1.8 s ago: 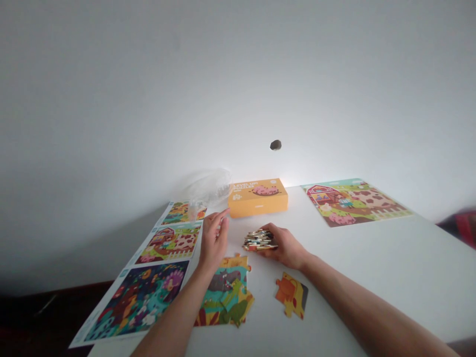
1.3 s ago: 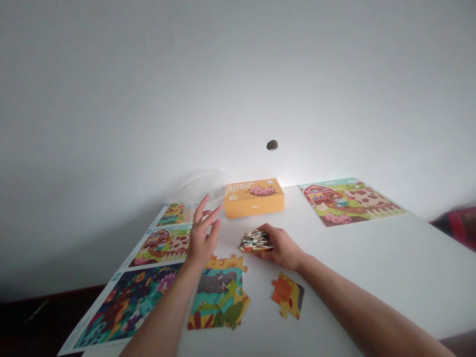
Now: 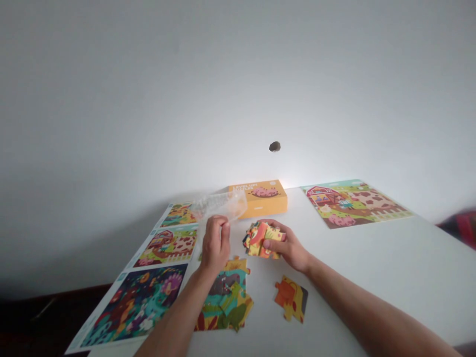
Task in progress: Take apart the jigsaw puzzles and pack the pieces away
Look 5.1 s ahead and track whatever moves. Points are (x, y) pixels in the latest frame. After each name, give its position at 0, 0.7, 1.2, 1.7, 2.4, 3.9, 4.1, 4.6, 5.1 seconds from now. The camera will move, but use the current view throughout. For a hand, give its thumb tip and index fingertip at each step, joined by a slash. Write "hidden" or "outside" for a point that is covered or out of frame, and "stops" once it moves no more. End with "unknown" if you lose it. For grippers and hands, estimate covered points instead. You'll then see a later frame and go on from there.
clear plastic bag with printed text: (219, 207) (243, 219) (238, 221) (256, 234) (264, 243) (213, 203) stops
stack of puzzle pieces: (263, 240) (272, 226) (269, 229) (266, 230) (258, 243) (215, 209) stops
partly assembled jungle puzzle section: (225, 296) (225, 296) (225, 296) (225, 296) (225, 296) (225, 296) (225, 296) (225, 296) (211, 300)
orange and yellow puzzle pieces: (291, 297) (291, 297) (291, 297) (291, 297) (291, 297) (291, 297) (293, 302) (272, 264) (256, 279)
small yellow and dark puzzle pieces: (208, 251) (208, 251) (208, 251) (208, 251) (208, 251) (208, 251) (208, 251) (197, 252) (194, 245)
left hand: (226, 226)/(228, 226) (246, 242)/(251, 235) (262, 261)/(272, 257) (274, 276)/(287, 274) (237, 226)/(229, 214) (214, 218)/(215, 228) (207, 219)/(201, 231) (210, 261)/(201, 251) (215, 251)/(211, 243)
right hand: (265, 245)/(260, 225) (273, 228)/(268, 219) (274, 222)/(267, 223) (264, 235)/(265, 218) (261, 247)/(259, 231) (262, 300)/(242, 265) (280, 303)/(255, 259) (263, 277)/(269, 254) (250, 301)/(242, 272)

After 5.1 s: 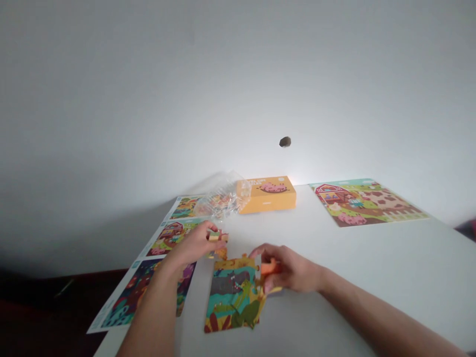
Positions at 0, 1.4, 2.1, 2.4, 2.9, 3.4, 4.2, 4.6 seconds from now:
partly assembled jungle puzzle section: (234, 295) (258, 278) (257, 263) (257, 266) (255, 266) (264, 275) (264, 249) (265, 249)
orange and yellow puzzle pieces: (271, 274) (272, 257) (277, 235) (278, 231) (271, 253) (267, 272) (272, 243) (272, 244)
small yellow and dark puzzle pieces: (218, 240) (251, 244) (247, 238) (250, 241) (240, 229) (245, 229) (256, 255) (260, 256)
left hand: (225, 244)/(221, 236) (256, 260)/(256, 239) (256, 243)/(252, 242) (261, 248)/(255, 242) (245, 224)/(244, 221) (245, 227)/(247, 224) (264, 232)/(266, 234) (254, 228)/(265, 226)
right hand: (262, 294)/(253, 266) (265, 272)/(259, 234) (272, 233)/(277, 235) (274, 227)/(278, 230) (266, 256)/(268, 255) (257, 286)/(263, 266) (266, 244)/(269, 230) (264, 249)/(270, 236)

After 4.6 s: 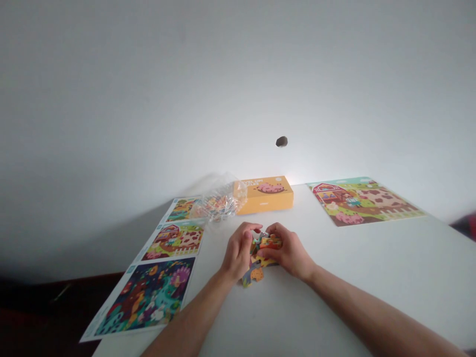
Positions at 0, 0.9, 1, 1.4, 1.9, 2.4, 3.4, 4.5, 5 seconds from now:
clear plastic bag with printed text: (219, 198) (217, 203) (217, 204) (228, 225) (235, 231) (239, 252) (259, 274) (259, 270) (253, 256)
stack of puzzle pieces: (219, 205) (220, 205) (224, 207) (223, 225) (231, 232) (242, 251) (262, 284) (265, 287) (255, 274)
partly assembled jungle puzzle section: (260, 253) (269, 238) (274, 231) (273, 239) (278, 230) (277, 243) (272, 247) (262, 259) (261, 245)
orange and yellow puzzle pieces: (268, 247) (271, 239) (275, 232) (274, 240) (278, 231) (278, 244) hidden hidden hidden
small yellow and dark puzzle pieces: (253, 263) (265, 236) (269, 229) hidden hidden hidden hidden hidden hidden
left hand: (250, 231)/(262, 228) (223, 220)/(219, 214) (218, 220)/(218, 217) (200, 218)/(208, 223) (216, 220)/(218, 217) (233, 227)/(234, 234) (252, 234)/(250, 239) (248, 226)/(246, 232) (231, 218)/(229, 218)
right hand: (261, 251)/(267, 238) (265, 237)/(268, 227) (271, 228)/(274, 220) (271, 232)/(267, 217) (276, 221)/(273, 211) (274, 232)/(264, 224) (271, 240)/(266, 229) (269, 250)/(270, 245) (287, 235)/(277, 217)

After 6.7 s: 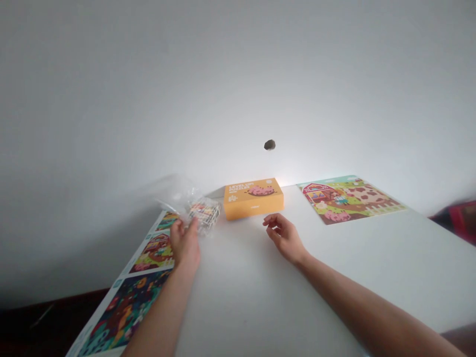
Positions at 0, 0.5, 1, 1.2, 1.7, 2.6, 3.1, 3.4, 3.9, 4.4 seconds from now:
assembled farm jigsaw puzzle: (349, 198) (349, 198) (349, 198) (349, 198) (350, 201) (355, 247) (342, 263) (330, 251) (340, 254) (332, 257)
right hand: (269, 230)/(266, 223) (268, 234)/(263, 226) (284, 224)/(276, 216) (300, 208)/(304, 196) (326, 214)/(319, 207) (307, 254)/(311, 230) (264, 269)/(277, 240) (274, 261)/(276, 244) (281, 262)/(278, 248) outside

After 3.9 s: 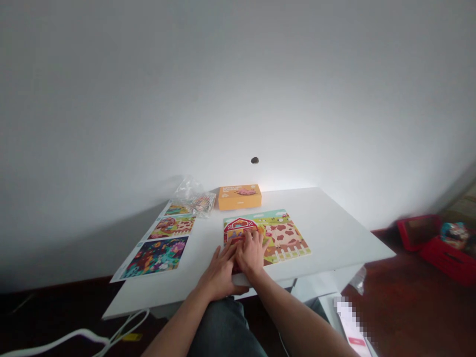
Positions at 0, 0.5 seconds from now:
left hand: (243, 291)/(245, 244) (241, 276)/(244, 246)
right hand: (244, 242)/(244, 235) (250, 305)/(242, 301)

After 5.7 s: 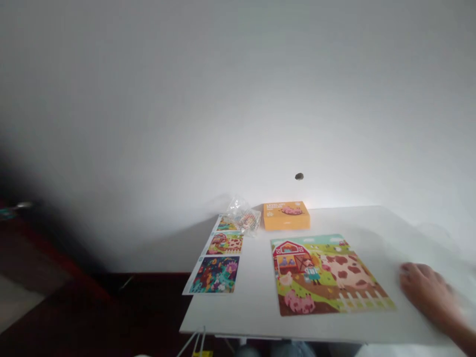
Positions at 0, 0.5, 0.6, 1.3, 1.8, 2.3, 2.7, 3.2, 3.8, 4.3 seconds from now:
large clear plastic bag: hidden (404, 251) (359, 222) stops
red barn and sky puzzle piece: hidden hidden hidden (291, 243) (291, 243) (291, 243) (294, 243) (299, 239) (299, 232) (298, 229)

